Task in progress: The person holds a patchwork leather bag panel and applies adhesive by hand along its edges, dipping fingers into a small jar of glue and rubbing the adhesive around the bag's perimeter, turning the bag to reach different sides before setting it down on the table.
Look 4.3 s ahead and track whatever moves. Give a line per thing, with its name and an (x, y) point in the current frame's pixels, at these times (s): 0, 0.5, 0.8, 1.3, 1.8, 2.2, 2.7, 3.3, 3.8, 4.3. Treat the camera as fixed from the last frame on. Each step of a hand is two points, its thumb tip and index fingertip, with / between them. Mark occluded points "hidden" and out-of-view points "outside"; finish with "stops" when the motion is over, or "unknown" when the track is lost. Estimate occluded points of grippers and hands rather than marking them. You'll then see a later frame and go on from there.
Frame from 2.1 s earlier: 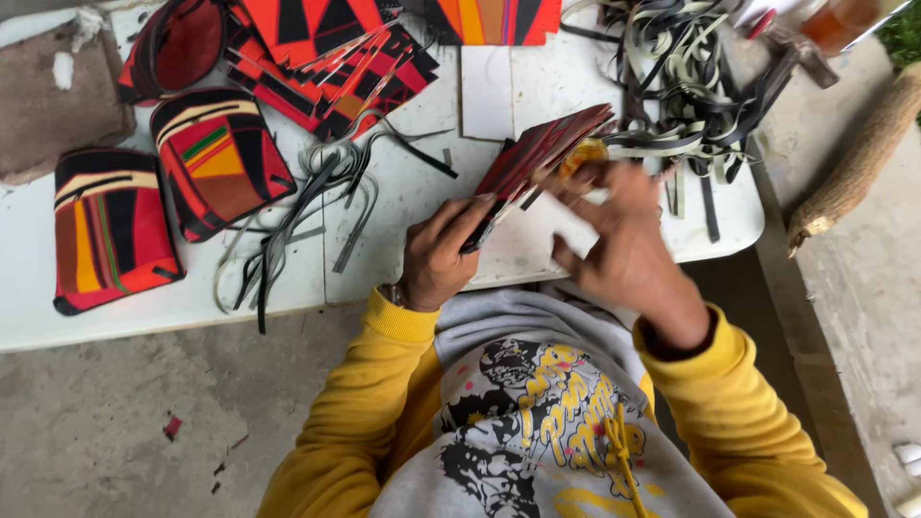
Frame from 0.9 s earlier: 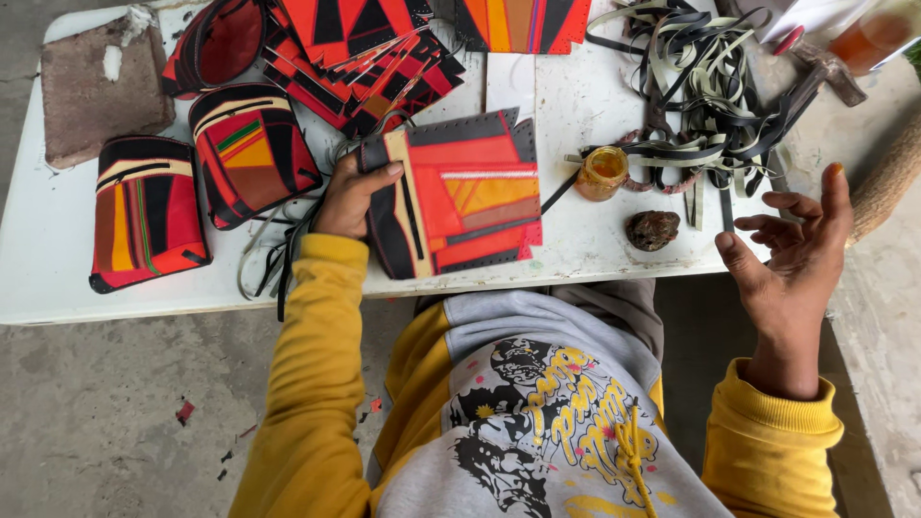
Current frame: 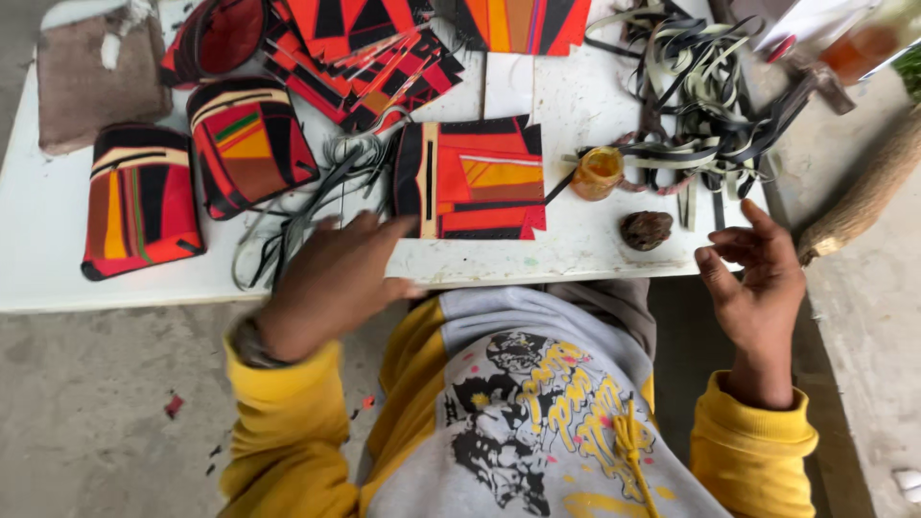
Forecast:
patchwork leather bag panel: (472, 180) (472, 180) (472, 180) (472, 180) (527, 186) (489, 165) (554, 170) (633, 54) (705, 35) (675, 58)
left hand: (444, 315)/(453, 242) (570, 320)/(606, 299) (553, 310)/(566, 284) (381, 194)/(364, 179) (485, 204)/(473, 173) (414, 190)/(402, 153) (461, 179)/(459, 142) (447, 125)/(509, 80) (548, 166)/(530, 102) (545, 163)/(533, 122)
right hand: (707, 251)/(749, 208) (478, 326)/(465, 238) (495, 329)/(492, 232) (613, 235)/(606, 191) (621, 232)/(623, 187) (651, 228)/(645, 172) (701, 208)/(730, 147) (673, 102)/(713, 32) (692, 125)/(791, 50) (680, 121)/(792, 50)

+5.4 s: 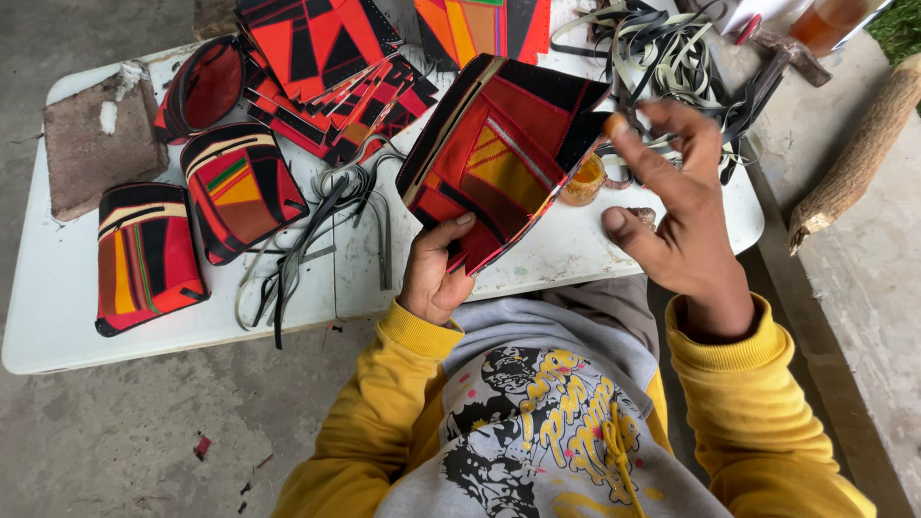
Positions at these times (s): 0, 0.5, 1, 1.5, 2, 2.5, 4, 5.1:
patchwork leather bag panel: (499, 155) (503, 159) (461, 158) (492, 157) (493, 156) (478, 151) (472, 145) (479, 145)
left hand: (465, 216)/(465, 187) (468, 220)/(470, 195) (439, 216)/(437, 195) (462, 212)/(462, 193) (462, 209)/(461, 190) (453, 212)/(452, 197) (454, 200)/(446, 172) (452, 197)/(448, 176)
right hand: (606, 221)/(615, 135) (579, 248)/(577, 170) (588, 227)/(588, 188) (583, 290)/(571, 213) (563, 253)/(545, 201) (596, 212)/(596, 186) (612, 245)/(601, 201) (594, 213)/(590, 184)

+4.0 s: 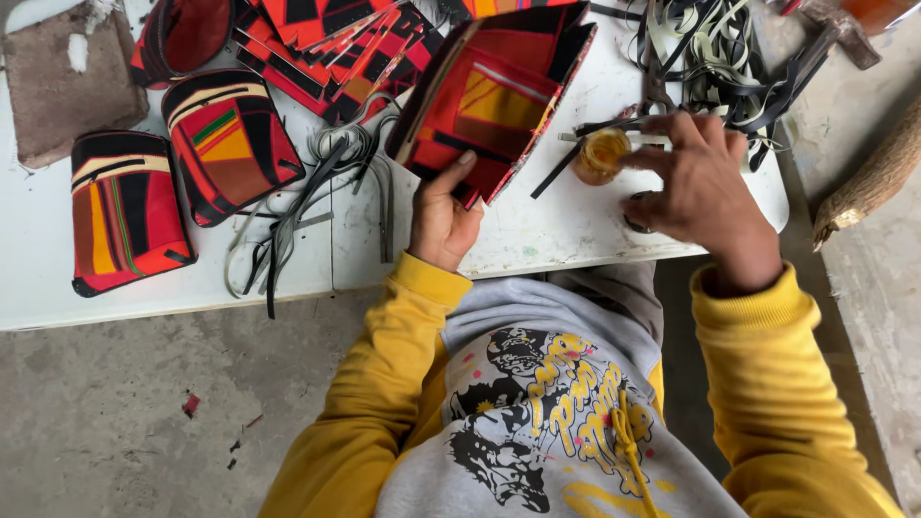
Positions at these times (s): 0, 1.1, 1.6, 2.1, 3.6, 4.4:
patchwork leather bag panel: (489, 98) (497, 98) (512, 110) (524, 120) (532, 109) (494, 91)
left hand: (468, 157)/(459, 127) (465, 155)/(461, 131) (482, 163)/(478, 151) (478, 172)/(478, 155) (485, 165)/(483, 144) (491, 172)/(465, 129)
right hand: (630, 213)/(622, 166) (613, 179)/(611, 147) (610, 177)/(584, 109) (633, 167)/(607, 97) (589, 208)/(560, 149) (601, 177)/(631, 79)

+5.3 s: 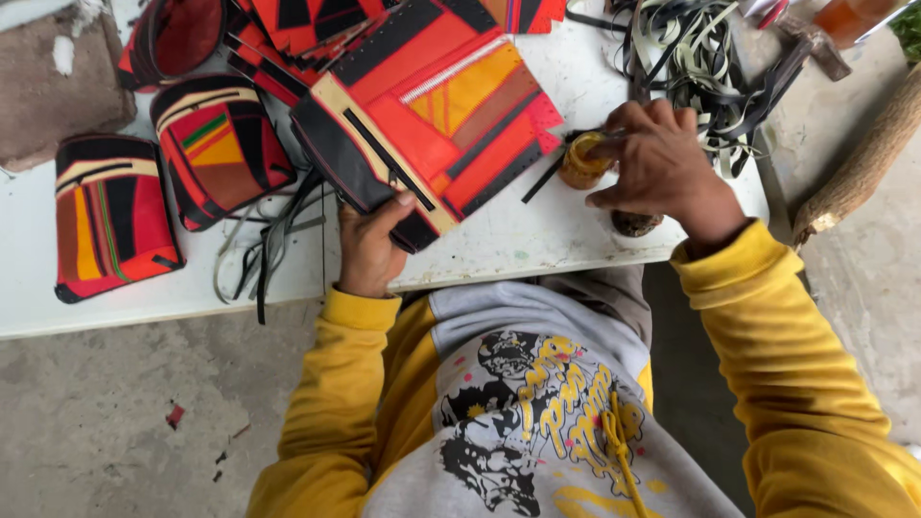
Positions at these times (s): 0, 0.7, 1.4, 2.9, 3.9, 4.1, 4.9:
patchwork leather bag panel: (429, 118) (495, 123) (503, 118) (486, 107) (504, 123) (512, 122) (506, 116)
left hand: (412, 195)/(390, 150) (440, 193)/(435, 174) (451, 190)/(441, 162) (447, 178)/(432, 147) (461, 183)/(450, 160) (469, 176)/(461, 158) (474, 168)/(468, 150)
right hand: (594, 210)/(589, 165) (622, 224)/(650, 135) (593, 220)/(596, 155) (604, 186)/(604, 152) (601, 241)/(601, 177) (542, 257)/(538, 178) (556, 221)/(527, 171)

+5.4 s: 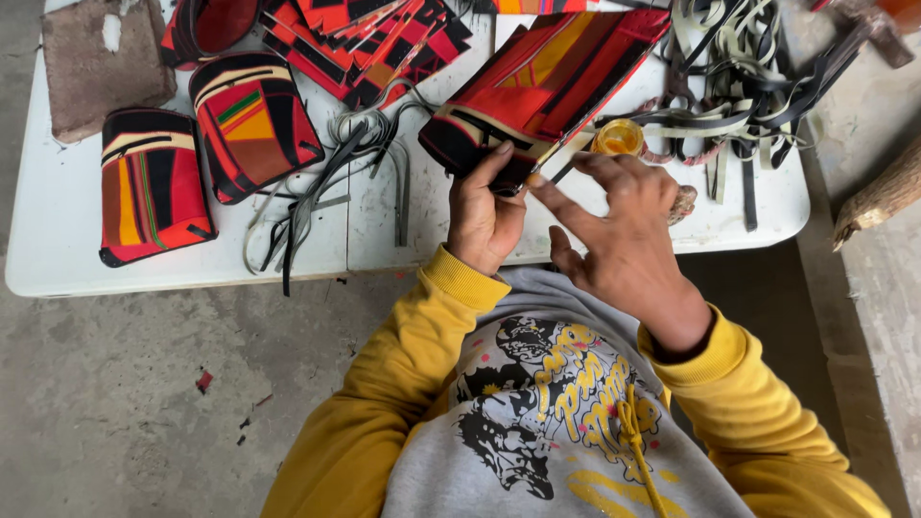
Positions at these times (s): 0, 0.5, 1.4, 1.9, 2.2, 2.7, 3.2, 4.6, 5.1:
patchwork leather bag panel: (544, 94) (548, 90) (488, 77) (523, 104) (529, 106) (541, 110) (548, 90) (486, 53) (544, 113)
left hand: (503, 148)/(497, 132) (502, 147)/(498, 132) (440, 150)/(432, 137) (474, 163)/(471, 148) (473, 169)/(470, 157) (471, 176)/(471, 165) (488, 158)/(483, 147) (400, 138)/(407, 111) (452, 130)/(466, 85)
right hand: (557, 234)/(533, 188) (563, 221)/(543, 164) (612, 169)/(630, 137) (582, 206)/(613, 108) (585, 201)/(581, 123) (644, 167)/(657, 83) (570, 221)/(573, 133) (822, 147)/(751, 92) (635, 133)/(640, 44)

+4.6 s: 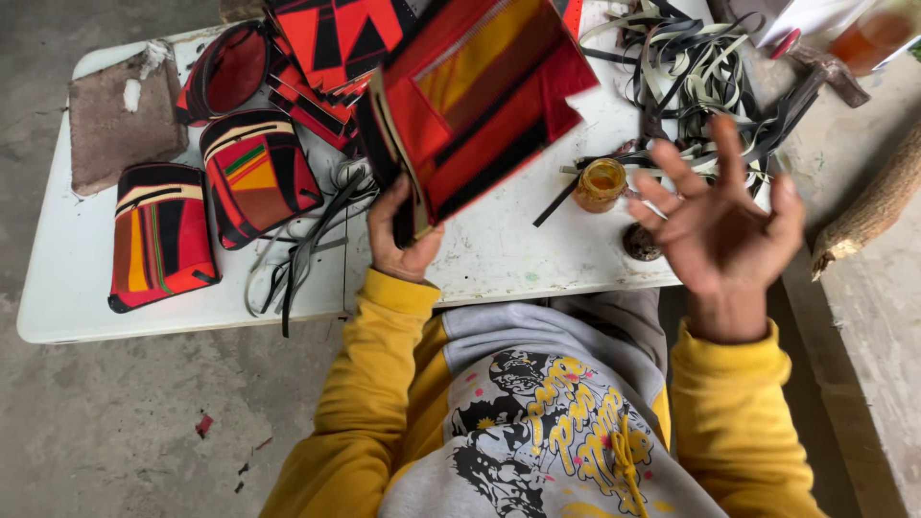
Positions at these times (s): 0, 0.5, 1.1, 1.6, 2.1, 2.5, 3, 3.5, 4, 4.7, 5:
patchwork leather bag panel: (475, 104) (528, 156) (655, 94) (567, 149) (465, 140) (479, 180) (523, 174) (512, 197) (607, 113) (588, 112) (564, 119)
left hand: (397, 181)/(403, 157) (443, 173)/(456, 132) (369, 298)/(417, 245) (464, 155)/(502, 106) (408, 143)/(424, 79) (428, 170)/(445, 119) (438, 162)/(455, 112) (502, 166)/(545, 96) (276, 126)/(292, 118) (524, 212)/(528, 172) (503, 206)/(469, 158)
right hand: (784, 180)/(717, 132) (612, 172)/(611, 94) (723, 147)/(714, 83) (637, 198)/(651, 136) (615, 235)/(609, 190) (640, 238)/(629, 202) (864, 173)/(846, 87) (630, 214)/(661, 44) (678, 129)/(699, 44) (654, 143)/(677, 73) (655, 168)/(693, 76)

